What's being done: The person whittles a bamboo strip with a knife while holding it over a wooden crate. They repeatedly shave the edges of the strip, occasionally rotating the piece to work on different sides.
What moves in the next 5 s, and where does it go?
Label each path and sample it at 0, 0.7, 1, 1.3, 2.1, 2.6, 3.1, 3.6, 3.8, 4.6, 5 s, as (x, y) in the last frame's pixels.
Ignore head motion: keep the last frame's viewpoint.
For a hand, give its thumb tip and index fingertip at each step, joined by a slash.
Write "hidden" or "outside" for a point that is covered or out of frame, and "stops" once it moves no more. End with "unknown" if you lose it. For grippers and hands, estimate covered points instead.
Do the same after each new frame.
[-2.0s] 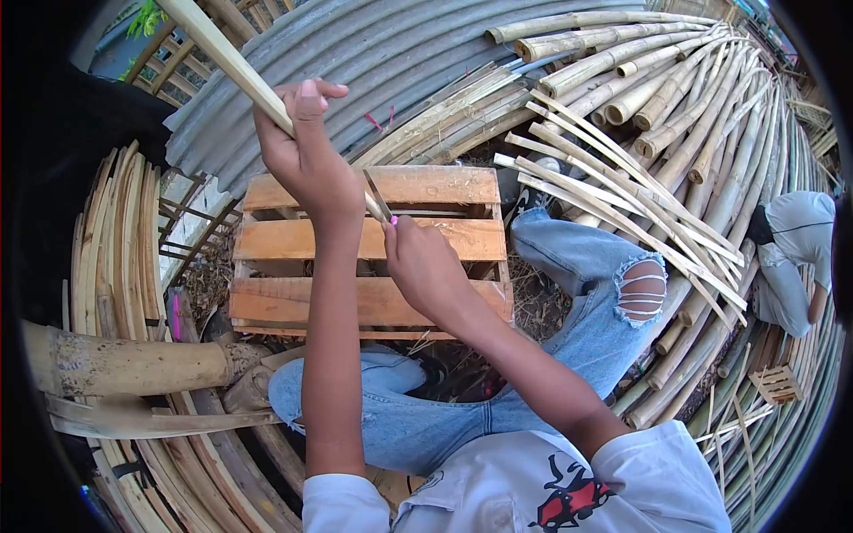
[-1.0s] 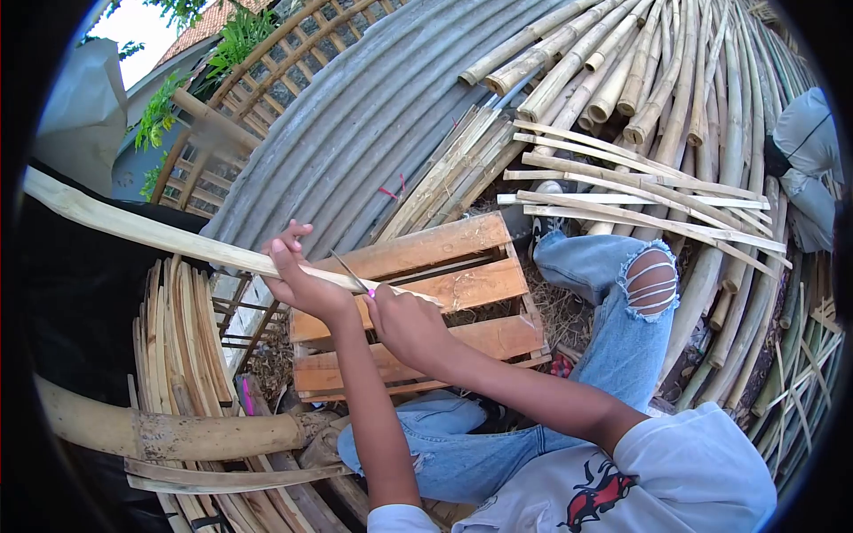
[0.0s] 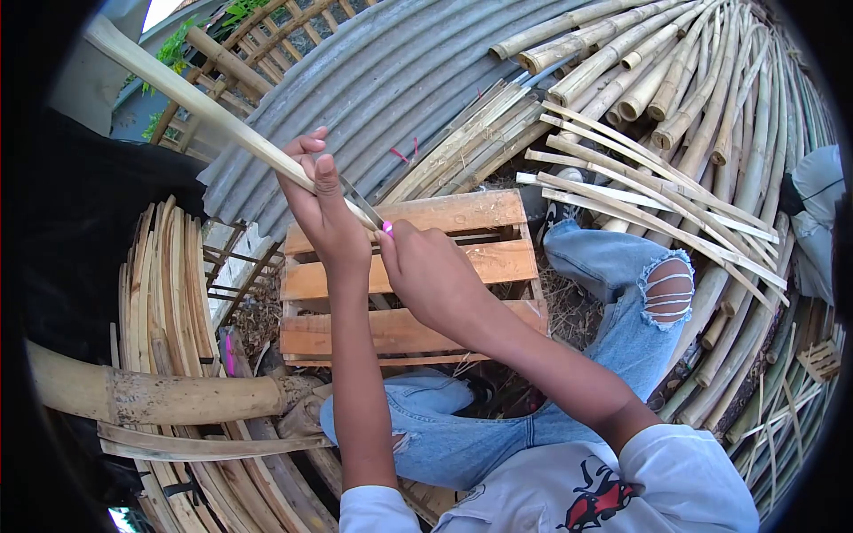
long pale bamboo strip: (247, 136) (378, 109) (324, 140) (312, 143) (308, 158) (280, 117) (242, 168) (270, 150) (323, 107) (316, 136) (311, 141)
knife with pink handle: (373, 216) (450, 267) (471, 280) (412, 235) (426, 246) (441, 257) (398, 225) (446, 267) (426, 222) (451, 276) (453, 269)
left hand: (318, 156)/(323, 145) (439, 138)/(402, 128) (365, 139)/(364, 149) (354, 155)/(363, 159) (369, 172)/(361, 179) (373, 164)/(365, 178) (356, 199)/(351, 201) (357, 173)/(359, 180) (383, 152)/(383, 159) (360, 146)/(361, 151) (348, 140)/(356, 161)
right hand: (395, 250)/(413, 263) (431, 248)/(451, 268) (479, 277)/(499, 296) (425, 254)/(440, 272) (436, 264)/(447, 281) (443, 261)/(453, 283) (416, 245)/(426, 268) (444, 271)/(456, 288) (431, 244)/(447, 266) (450, 275)/(464, 286) (455, 279)/(470, 288)

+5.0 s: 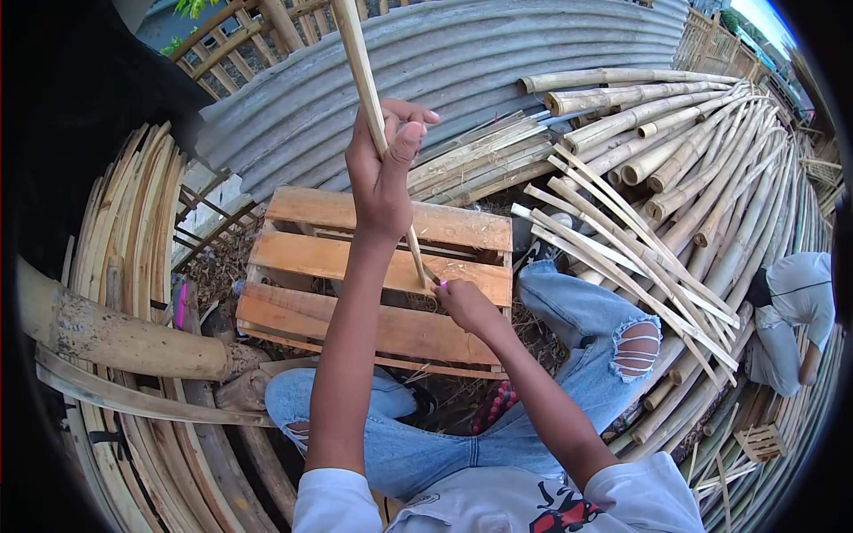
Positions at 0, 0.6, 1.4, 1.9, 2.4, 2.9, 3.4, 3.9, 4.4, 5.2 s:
long pale bamboo strip: (371, 107) (328, 111) (369, 113) (344, 103) (345, 103) (345, 109) (336, 114) (382, 105) (361, 92) (348, 25)
knife with pink handle: (436, 278) (427, 281) (427, 283) (434, 279) (431, 299) (443, 274) (434, 280) (433, 283) (424, 236) (429, 243)
left hand: (412, 121)/(407, 144) (377, 128)/(376, 144) (412, 132)/(413, 146) (396, 126)/(400, 136) (399, 129)/(394, 148) (402, 134)/(405, 140) (385, 131)/(386, 149) (424, 117)/(424, 130) (403, 121)/(406, 129) (410, 113)/(418, 116)
right hand: (437, 288)/(446, 301) (433, 287)/(441, 303) (430, 294)/(437, 299) (434, 293)/(442, 303) (430, 303)/(440, 310) (445, 283)/(452, 297) (437, 292)/(444, 309) (436, 285)/(442, 305) (424, 238)/(426, 261) (433, 251)/(435, 272)

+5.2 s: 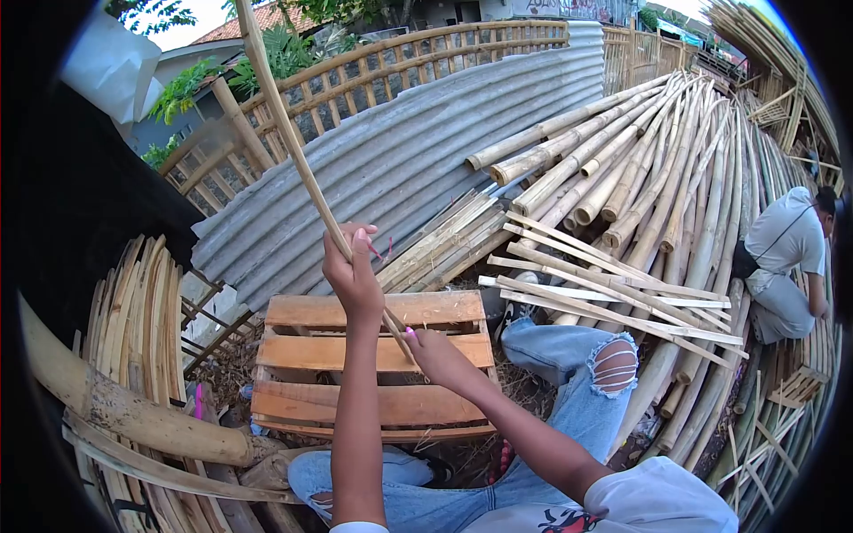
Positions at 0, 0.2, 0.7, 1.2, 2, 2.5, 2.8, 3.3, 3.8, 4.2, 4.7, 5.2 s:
long pale bamboo strip: (304, 171) (315, 171) (305, 187) (293, 227) (316, 229) (317, 233) (321, 237) (321, 244) (294, 242) (249, 265) (255, 275) (275, 263)
knife with pink handle: (401, 325) (396, 321) (423, 367) (404, 347) (405, 340) (395, 331) (395, 333) (419, 366) (416, 364) (391, 362) (401, 365) (413, 369)
left hand: (359, 230)/(366, 231) (364, 231)/(371, 232) (354, 233)/(360, 234) (333, 241)/(338, 250) (349, 236)/(351, 253) (351, 237)/(349, 258) (360, 242)/(352, 262) (369, 251)/(358, 266) (351, 268)/(347, 276) (312, 288)/(333, 301) (311, 292)/(333, 306) (327, 281)/(350, 296)
right hand: (405, 330)/(413, 348) (398, 327)/(408, 344) (421, 365)/(431, 380) (408, 354)/(415, 371) (407, 353)/(415, 369) (401, 347)/(405, 363) (403, 349)/(410, 367) (412, 369)/(418, 383) (419, 374)/(423, 384) (399, 371)/(405, 384) (404, 375)/(410, 388) (410, 375)/(416, 387)

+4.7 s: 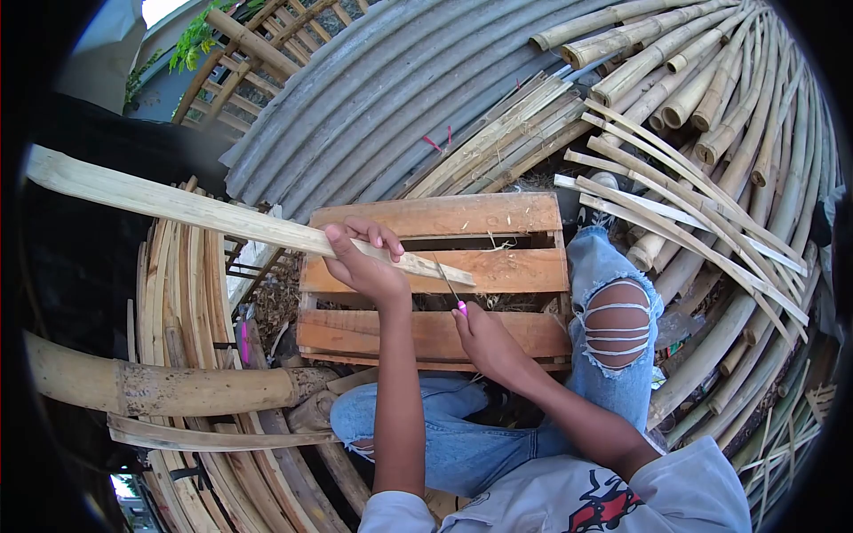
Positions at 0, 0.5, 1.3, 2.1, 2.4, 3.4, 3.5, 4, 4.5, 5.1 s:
long pale bamboo strip: (247, 223) (267, 201) (304, 203) (314, 159) (311, 151) (298, 175) (301, 172) (302, 184) (317, 178) (337, 165)
knife with pink handle: (456, 296) (472, 299) (470, 295) (479, 313) (483, 311) (483, 305) (488, 306) (477, 288) (474, 285) (483, 293)
left hand: (322, 229)/(359, 238) (341, 213)/(380, 224) (358, 207)/(400, 211) (353, 170)/(382, 182) (357, 169)/(384, 180) (344, 186)/(369, 195) (347, 183)/(370, 193) (343, 188)/(366, 197) (353, 185)/(380, 199) (377, 183)/(399, 198)
right hand: (459, 311)/(466, 323) (467, 308)/(475, 320) (468, 306)/(472, 318) (480, 320)/(484, 335) (481, 313)/(487, 327) (481, 323)/(489, 318) (486, 324)/(494, 316) (488, 320)/(487, 290) (487, 329)/(485, 292) (499, 329)/(494, 298)

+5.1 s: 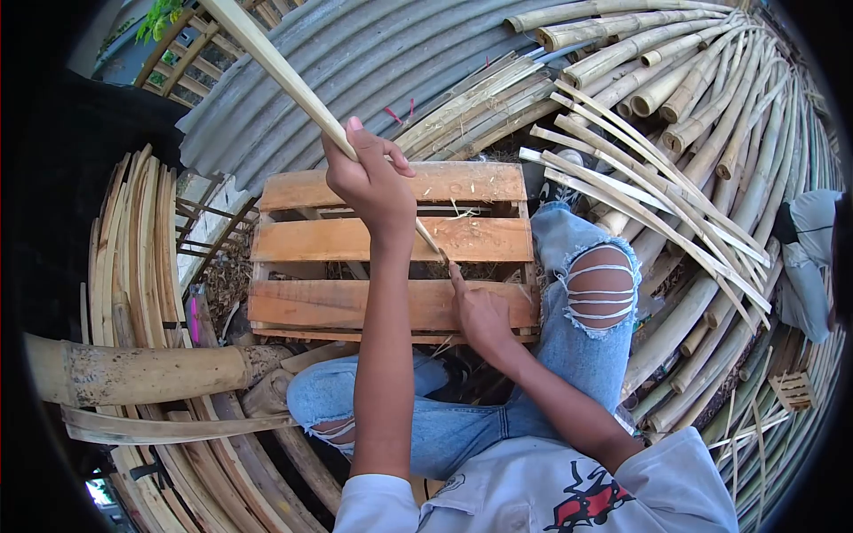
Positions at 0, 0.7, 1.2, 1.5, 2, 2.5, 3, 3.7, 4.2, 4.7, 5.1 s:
long pale bamboo strip: (309, 101) (307, 103) (261, 68) (261, 44) (214, 18) (228, 38) (203, 108) (237, 63) (252, 32) (259, 17) (261, 7)
knife with pink handle: (446, 260) (427, 234) (441, 259) (432, 242) (410, 197) (411, 214) (418, 226) (409, 209) (424, 208) (424, 203) (424, 197)
left hand: (351, 122)/(372, 143) (356, 129)/(375, 141) (364, 139)/(386, 150) (370, 137)/(393, 153) (318, 80)/(340, 93) (299, 80)/(327, 93) (258, 111)/(309, 121) (294, 81)/(327, 95) (309, 63)/(345, 83) (329, 62)/(363, 82) (336, 54)/(361, 76)
right hand: (463, 298)/(458, 266) (447, 275)/(444, 233) (448, 293)/(445, 250) (420, 261)/(425, 200) (433, 249)/(427, 190) (420, 235)/(416, 199) (429, 248)/(421, 224) (427, 235)/(418, 203) (430, 226)/(424, 197) (427, 226)/(424, 198) (425, 214)/(420, 186)

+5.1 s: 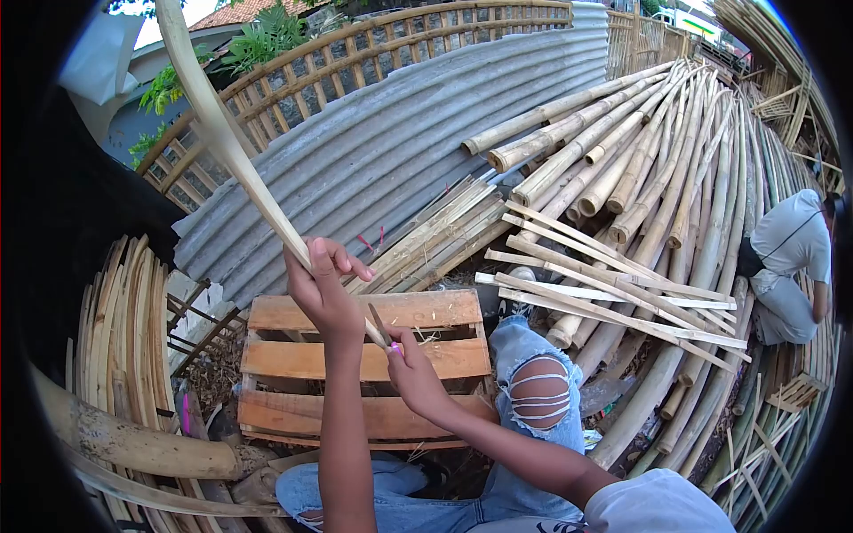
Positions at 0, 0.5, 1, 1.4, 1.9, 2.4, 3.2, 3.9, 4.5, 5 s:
long pale bamboo strip: (257, 191) (255, 233) (246, 278) (236, 278) (244, 269) (255, 301) (241, 298) (264, 259) (278, 249) (291, 232)
knife with pink handle: (385, 333) (381, 338) (371, 347) (396, 369) (390, 360) (381, 352) (378, 351) (381, 344) (396, 348) (401, 339)
left hand: (312, 240)/(330, 252) (295, 255)/(315, 263) (266, 273)/(300, 285) (256, 274)/(292, 289) (274, 274)/(308, 289) (264, 299)/(291, 301) (251, 296)/(276, 294) (279, 263)/(308, 277) (292, 256)/(315, 269) (289, 250)/(324, 268)
right hand: (387, 347)/(382, 324) (385, 356)/(382, 334) (381, 364)/(377, 342) (394, 376)/(392, 356) (389, 368)/(383, 351) (394, 368)/(386, 346) (389, 370)/(380, 344) (391, 364)/(383, 341) (397, 363)/(390, 339) (405, 361)/(399, 339)

